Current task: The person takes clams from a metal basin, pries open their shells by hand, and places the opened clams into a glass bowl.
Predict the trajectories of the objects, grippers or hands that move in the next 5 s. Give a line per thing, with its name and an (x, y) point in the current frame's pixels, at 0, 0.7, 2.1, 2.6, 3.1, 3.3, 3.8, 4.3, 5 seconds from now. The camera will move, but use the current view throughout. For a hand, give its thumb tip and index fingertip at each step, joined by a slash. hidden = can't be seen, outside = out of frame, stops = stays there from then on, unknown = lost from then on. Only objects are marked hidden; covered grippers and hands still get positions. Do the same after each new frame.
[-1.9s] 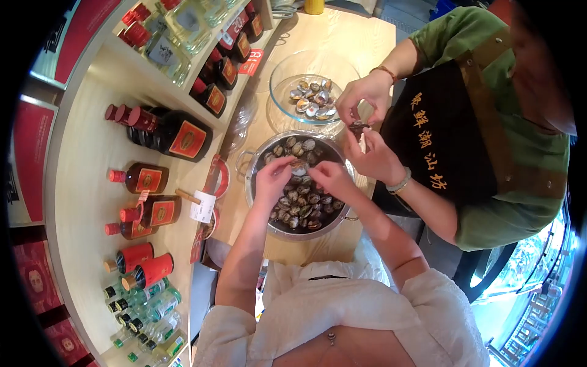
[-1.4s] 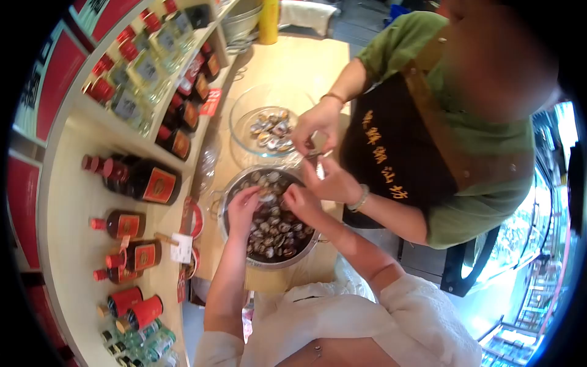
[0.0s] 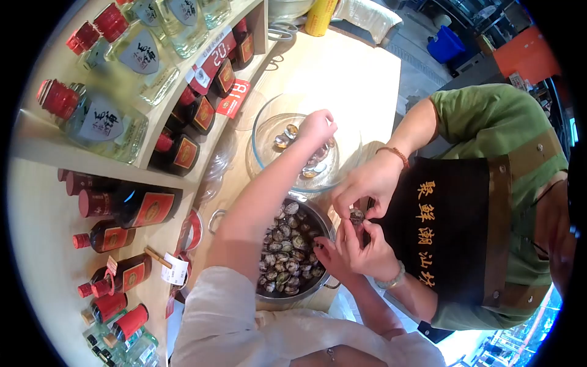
brown clam with orange flesh: hidden hidden (303, 238) (295, 250) (286, 269) (285, 275) (274, 262) (272, 259) (274, 254)
right hand: (337, 238)/(339, 231) (310, 243)/(313, 235) (307, 243)/(304, 233) (307, 248)/(305, 232) (297, 265)/(288, 254) (290, 271)/(281, 263) (279, 258)/(279, 252) (282, 255)/(281, 249) (282, 258)/(284, 254)

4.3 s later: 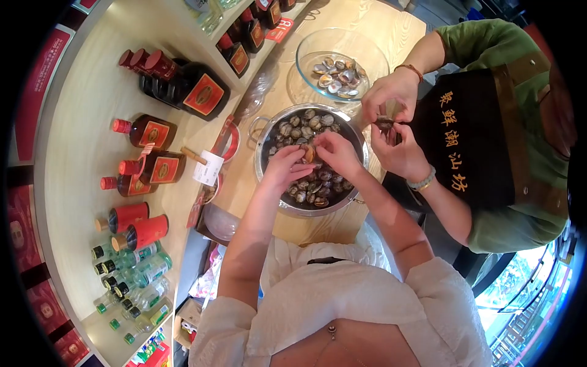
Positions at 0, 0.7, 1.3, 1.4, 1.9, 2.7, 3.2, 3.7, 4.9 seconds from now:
left hand: (301, 151)/(303, 148) (305, 150)/(302, 143) (304, 150)/(301, 143) (304, 149)/(301, 143) (304, 150)/(300, 142) (307, 151)/(303, 141) (305, 150)/(306, 144) (312, 158)/(310, 146) (314, 157)/(311, 143)
right hand: (318, 148)/(317, 143) (318, 151)/(320, 148) (321, 144)/(322, 145) (321, 146)/(322, 145) (314, 155)/(316, 148) (317, 153)/(322, 151) (320, 156)/(325, 153) (320, 156)/(321, 156) (322, 147)/(324, 149)

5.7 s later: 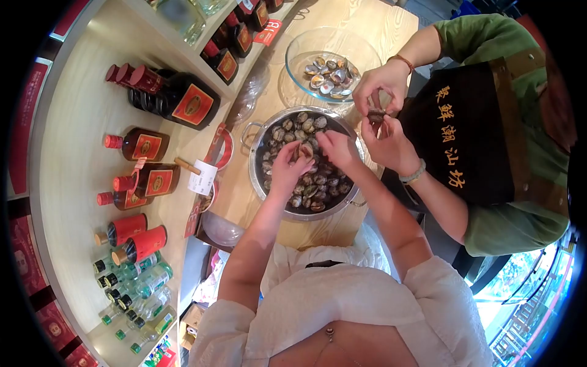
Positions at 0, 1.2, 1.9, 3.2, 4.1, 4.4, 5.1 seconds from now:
left hand: (305, 157)/(301, 144) (297, 149)/(303, 141) (297, 148)/(303, 140) (302, 140)/(303, 132) (259, 176)/(262, 165) (264, 170)/(270, 164) (238, 187)/(241, 178)
right hand: (322, 136)/(324, 143) (326, 140)/(330, 138) (334, 140)/(335, 140) (313, 136)/(317, 136) (327, 43)/(327, 45) (328, 46)/(330, 44) (281, 135)/(285, 130)

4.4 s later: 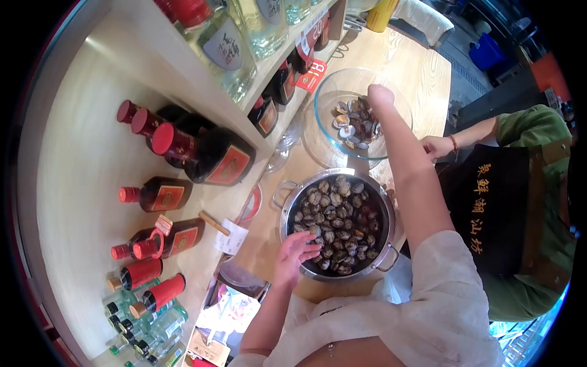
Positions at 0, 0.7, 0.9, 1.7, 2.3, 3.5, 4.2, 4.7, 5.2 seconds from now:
dark closed clam: hidden hidden hidden (330, 255) (328, 261) (334, 269) (334, 273) stops
left hand: (303, 242)/(307, 233) (275, 259)/(278, 247) (279, 269)/(283, 259) (332, 263)/(327, 244) (329, 272)/(330, 254) (332, 279)/(332, 261) (333, 282)/(333, 264) (332, 286)/(332, 268) (334, 288)/(333, 272)
right hand: (369, 97)/(372, 95) (319, 202)/(324, 196) (311, 208)/(316, 197) (337, 259)/(334, 250) (334, 269)/(330, 259) (338, 277)/(336, 273) (339, 278)/(340, 272) (337, 283)/(338, 271) (338, 285)/(341, 273)

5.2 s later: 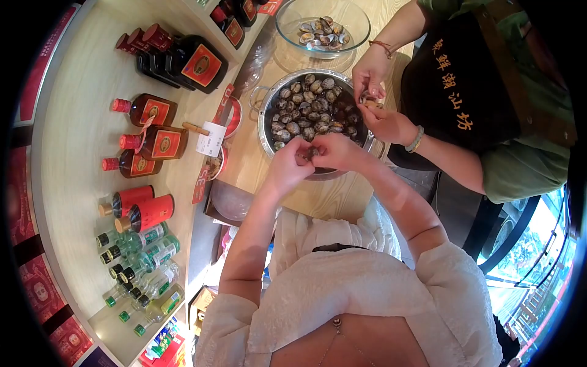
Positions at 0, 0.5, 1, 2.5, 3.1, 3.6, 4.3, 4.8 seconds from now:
dark closed clam: (311, 153) (310, 152) (312, 154) (315, 156) (314, 160) (317, 144) (348, 87) (338, 106)
left hand: (312, 166)/(308, 149) (308, 161)/(306, 147) (311, 165)/(309, 150) (313, 162)/(310, 153) (309, 166)/(307, 154) (316, 159)/(313, 139) (316, 126)/(319, 127) (272, 116)/(271, 115)
right hand: (314, 162)/(318, 154) (315, 155)/(313, 157) (315, 155)/(315, 159) (320, 168)/(318, 163) (315, 174)/(318, 164) (324, 146)/(318, 153) (360, 82)/(349, 85) (349, 98)/(336, 102)

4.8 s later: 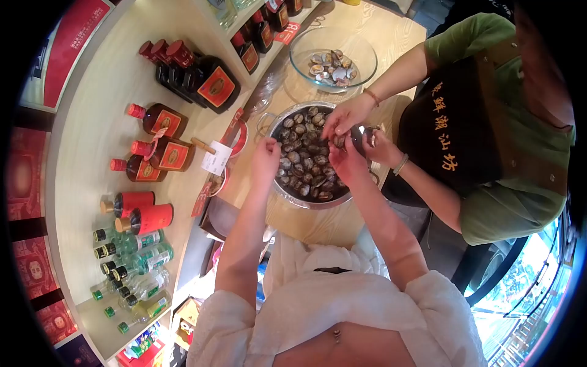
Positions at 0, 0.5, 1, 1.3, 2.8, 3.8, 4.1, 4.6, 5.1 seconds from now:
clam with yellow flesh: hidden hidden hidden hidden (316, 164) (318, 157) (318, 155) (319, 150) (333, 96)
left hand: (276, 144)/(275, 142) (295, 164)/(295, 162) (299, 173)/(298, 173) (294, 167)/(295, 166) (311, 158)/(314, 153) (309, 156)/(313, 150) (308, 155)/(311, 146) (309, 145)/(312, 139) (326, 96)/(329, 86)
right hand: (349, 135)/(337, 138) (345, 147)/(339, 147) (332, 171)/(326, 173) (331, 172)/(325, 174) (321, 164)/(318, 158) (333, 150)/(327, 150) (324, 160)/(323, 166) (330, 153)/(331, 157) (339, 137)/(338, 137)

